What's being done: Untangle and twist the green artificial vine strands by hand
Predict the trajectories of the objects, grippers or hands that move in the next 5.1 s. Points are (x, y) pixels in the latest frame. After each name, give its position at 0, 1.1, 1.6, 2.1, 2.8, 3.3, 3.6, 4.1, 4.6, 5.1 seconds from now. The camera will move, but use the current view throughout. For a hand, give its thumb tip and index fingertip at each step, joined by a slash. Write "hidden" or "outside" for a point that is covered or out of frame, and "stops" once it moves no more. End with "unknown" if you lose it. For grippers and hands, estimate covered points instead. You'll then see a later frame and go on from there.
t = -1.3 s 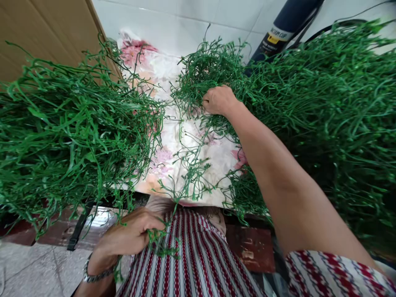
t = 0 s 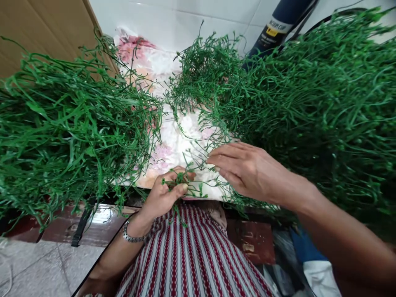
small bunch of green vine strands: (181, 183) (231, 162) (266, 144) (265, 142) (237, 150) (210, 168) (200, 180) (202, 192) (208, 190) (209, 188)
left hand: (189, 182)/(194, 175) (147, 181)/(149, 167) (158, 223)/(174, 220) (140, 176)/(136, 156) (161, 190)/(167, 184) (188, 172)/(196, 166) (188, 166)/(194, 159) (202, 180)/(212, 166) (206, 190)/(209, 174) (205, 188)/(208, 193)
right hand: (220, 168)/(209, 167) (225, 164)/(221, 168) (252, 147)/(253, 150) (273, 139)/(278, 145) (229, 155)/(233, 156) (215, 169)/(215, 171) (201, 182)/(200, 195) (222, 245)/(208, 246) (208, 196)/(202, 178) (213, 193)/(209, 191)

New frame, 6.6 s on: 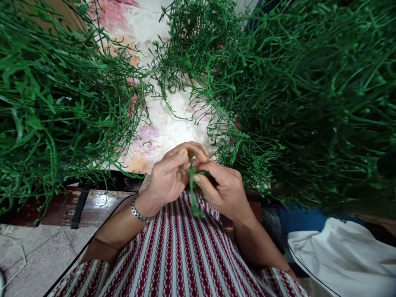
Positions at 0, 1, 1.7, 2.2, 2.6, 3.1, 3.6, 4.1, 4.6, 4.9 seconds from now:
small bunch of green vine strands: (194, 183) (207, 181) (207, 189) (206, 202) (197, 231) (186, 163) (184, 159) (190, 168) (182, 170) (181, 173)
left hand: (189, 149)/(201, 159) (203, 182)/(203, 186) (202, 187)/(198, 195) (206, 204)/(194, 212) (195, 230)/(186, 239) (179, 151)/(181, 150) (185, 156)/(189, 152) (187, 166)/(193, 157) (181, 160)/(182, 163) (178, 160)/(177, 167)
right hand: (195, 175)/(195, 176) (202, 187)/(205, 186) (202, 201)/(205, 192) (206, 204)/(218, 211) (211, 241)/(215, 239) (218, 169)/(208, 166) (179, 171)/(181, 156) (190, 175)/(191, 178) (180, 176)/(181, 177) (180, 178)/(180, 180)

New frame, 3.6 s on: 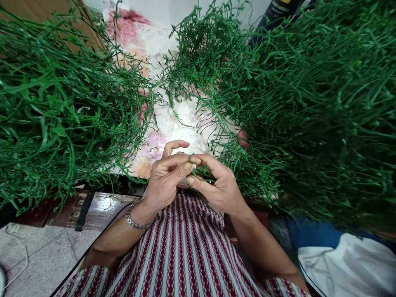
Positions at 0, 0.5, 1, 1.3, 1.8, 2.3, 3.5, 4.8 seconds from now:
small bunch of green vine strands: (192, 167) (198, 176) (189, 178) (189, 180) (181, 185) (186, 166) (201, 170) (193, 209)
left hand: (193, 164)/(197, 160) (194, 174)/(201, 166) (189, 168)/(189, 171) (186, 168)/(185, 175) (173, 151)/(172, 165) (176, 147)/(176, 155) (193, 174)/(194, 179) (191, 214)/(183, 216)
right hand: (187, 179)/(188, 164) (198, 183)/(198, 186) (188, 183)/(188, 184) (187, 186)/(187, 187) (191, 204)/(190, 208) (216, 179)/(208, 166) (205, 176)/(204, 173) (199, 214)/(199, 219)

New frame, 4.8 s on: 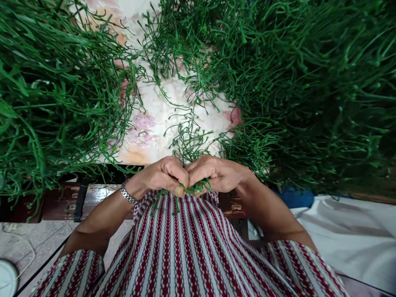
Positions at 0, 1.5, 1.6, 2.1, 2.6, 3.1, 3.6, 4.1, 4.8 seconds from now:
small bunch of green vine strands: (189, 189) (185, 171) (184, 171) (187, 190) (169, 222) (162, 160) (173, 132) (186, 133) (191, 154)
left hand: (186, 194)/(179, 197) (184, 167)/(182, 174) (181, 166)/(181, 174) (178, 183)/(171, 197) (184, 216)/(172, 233) (170, 136)/(177, 143) (178, 112)/(184, 116) (201, 126)/(204, 123) (177, 151)/(184, 152)
right hand: (194, 193)/(195, 198) (189, 172)/(192, 176) (191, 171)/(191, 175) (193, 190)/(199, 195) (211, 241)/(227, 225) (275, 133)/(295, 122) (329, 144)/(304, 127) (188, 151)/(192, 150) (187, 157)/(190, 156)

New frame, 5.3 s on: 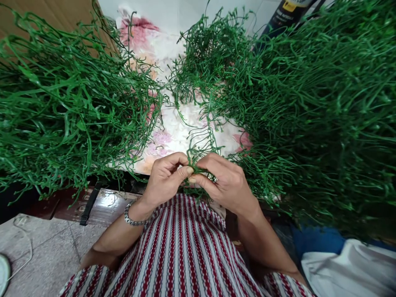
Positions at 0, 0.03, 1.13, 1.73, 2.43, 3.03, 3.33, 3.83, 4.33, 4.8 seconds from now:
small bunch of green vine strands: (194, 167) (194, 167) (182, 180) (181, 185) (184, 187) (176, 180) (176, 170) (182, 163) (185, 163) (190, 172)
left hand: (194, 167)/(191, 169) (193, 167)/(190, 169) (192, 170)/(181, 177) (189, 178)/(181, 190) (190, 173)/(189, 183) (182, 160)/(186, 169) (177, 153)/(183, 159) (184, 156)/(192, 154) (188, 159)/(195, 160) (185, 151)/(182, 167)
right hand: (193, 176)/(194, 170) (193, 176)/(194, 167) (183, 183)/(191, 174) (184, 185)/(197, 182) (195, 170)/(197, 182) (263, 141)/(226, 153) (233, 167)/(218, 162) (186, 171)/(185, 163) (192, 165)/(192, 164) (193, 174)/(194, 182)

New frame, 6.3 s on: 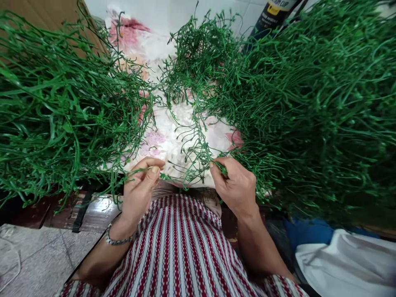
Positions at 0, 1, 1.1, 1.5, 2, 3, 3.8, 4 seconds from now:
small bunch of green vine strands: (148, 172) (232, 167) (239, 166) (255, 176) (233, 171) (224, 166) (214, 179) (213, 178)
left hand: (158, 165)/(162, 163) (190, 162)/(202, 157) (185, 157)/(197, 153) (177, 154)/(188, 150) (211, 165)/(240, 148) (219, 160)/(226, 166) (214, 169)/(226, 167) (218, 181)/(226, 168)
right hand: (213, 164)/(213, 164) (240, 160)/(236, 161) (246, 161)/(240, 161) (265, 169)/(257, 168) (253, 170)/(244, 167) (236, 166)/(234, 167) (256, 174)/(234, 174) (224, 170)/(227, 170)

